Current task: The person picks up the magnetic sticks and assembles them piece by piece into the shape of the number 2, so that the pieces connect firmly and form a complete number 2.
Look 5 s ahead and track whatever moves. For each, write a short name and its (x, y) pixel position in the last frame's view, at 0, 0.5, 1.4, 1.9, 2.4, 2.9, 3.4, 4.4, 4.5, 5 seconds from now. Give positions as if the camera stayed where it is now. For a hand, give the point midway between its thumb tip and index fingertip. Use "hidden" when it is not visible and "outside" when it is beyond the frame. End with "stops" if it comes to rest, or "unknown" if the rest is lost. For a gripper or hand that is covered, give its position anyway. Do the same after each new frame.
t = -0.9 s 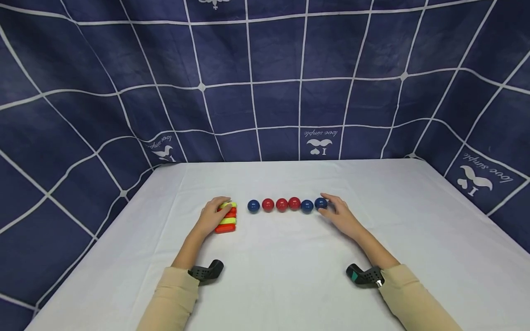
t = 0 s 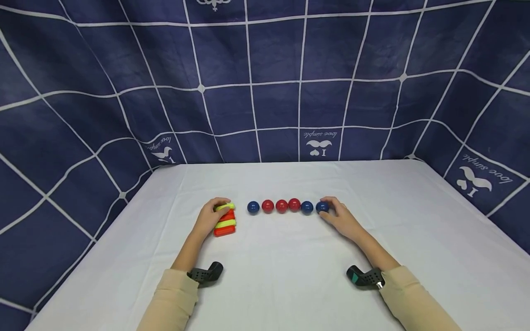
yellow magnetic stick: (225, 207) (223, 196) (285, 218) (282, 213) (286, 217) (290, 223) stops
blue magnetic ball: (322, 208) (323, 206) (331, 199) (312, 210) (309, 216) (306, 222) stops
left hand: (224, 206) (225, 193) (287, 217) (282, 213) (286, 218) (288, 224) (290, 229) (256, 201) (255, 203) (258, 205)
right hand: (319, 207) (320, 207) (324, 197) (309, 210) (305, 216) (303, 222) stops

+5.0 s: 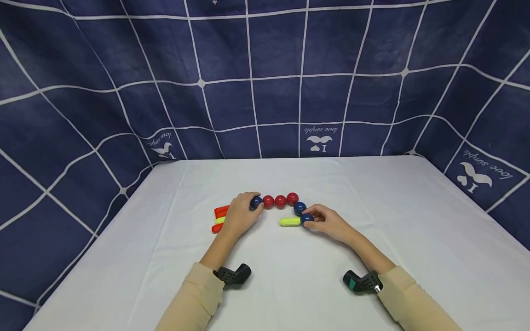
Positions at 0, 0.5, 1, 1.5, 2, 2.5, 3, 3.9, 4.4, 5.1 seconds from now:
blue magnetic ball: (257, 202) (270, 212) (273, 218) stops
red magnetic stick: (221, 210) (221, 210) (221, 210) (221, 210) (221, 210) (221, 210) (226, 207) (285, 216) (309, 240) (310, 237)
left hand: (259, 201) (271, 209) (272, 218) (275, 223) (266, 216) (221, 204) (220, 206) (284, 215) (309, 241) (309, 240)

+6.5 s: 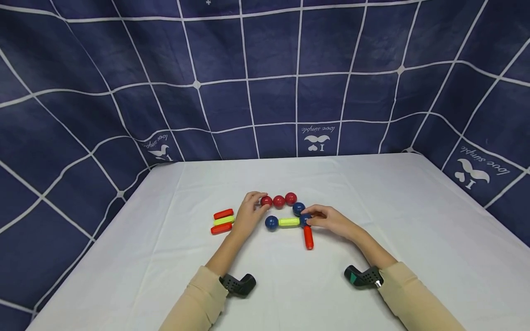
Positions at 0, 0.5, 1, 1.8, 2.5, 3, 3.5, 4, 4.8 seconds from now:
red magnetic ball: (266, 201) (268, 198) (299, 239) (308, 254) (314, 251) (313, 252) stops
left hand: (265, 201) (269, 200) (299, 242) (306, 258) (311, 257) (313, 258) (308, 259) (306, 254) (222, 211)

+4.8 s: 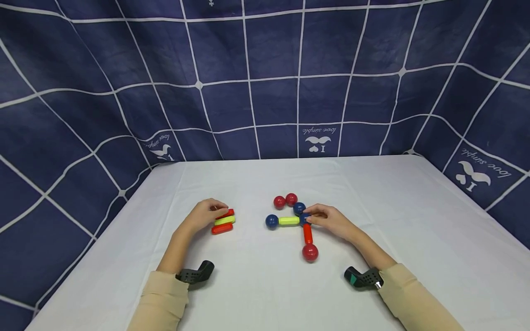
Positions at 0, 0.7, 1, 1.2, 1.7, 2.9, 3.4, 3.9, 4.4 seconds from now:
red magnetic stick: (226, 213) (236, 204) (273, 226) (288, 245) (293, 251) stops
left hand: (223, 211) (237, 207) (272, 230) (287, 250) (294, 256) (295, 257) (295, 257) (293, 251) (279, 219)
right hand: (304, 218) (302, 217) (302, 216) (302, 217) (302, 216) (312, 229) (304, 255) stops

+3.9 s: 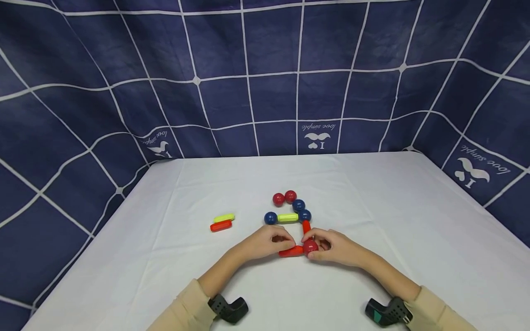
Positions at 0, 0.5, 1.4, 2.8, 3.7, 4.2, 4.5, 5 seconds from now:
red magnetic ball: (278, 200) (278, 200) (277, 199) (271, 249) (272, 244) stops
left hand: (292, 249) (278, 217) (275, 198) (270, 251) (242, 217) (224, 214) (224, 217) (222, 209)

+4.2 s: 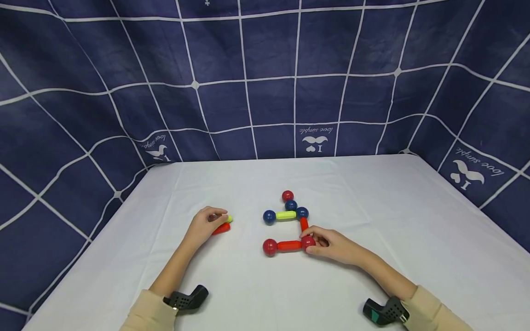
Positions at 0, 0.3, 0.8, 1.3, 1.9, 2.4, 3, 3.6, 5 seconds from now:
yellow magnetic stick: (227, 219) (224, 219) (222, 211) (243, 220) (269, 267) (269, 268) (270, 266) (275, 273) (273, 273)
left hand: (223, 216) (222, 219) (220, 212) (241, 216) (265, 263) (265, 253) (268, 254) (268, 258) (271, 252)
right hand: (302, 247) (301, 247) (301, 247) (301, 247) (301, 247) (301, 246) (301, 247) (301, 247) (303, 224)

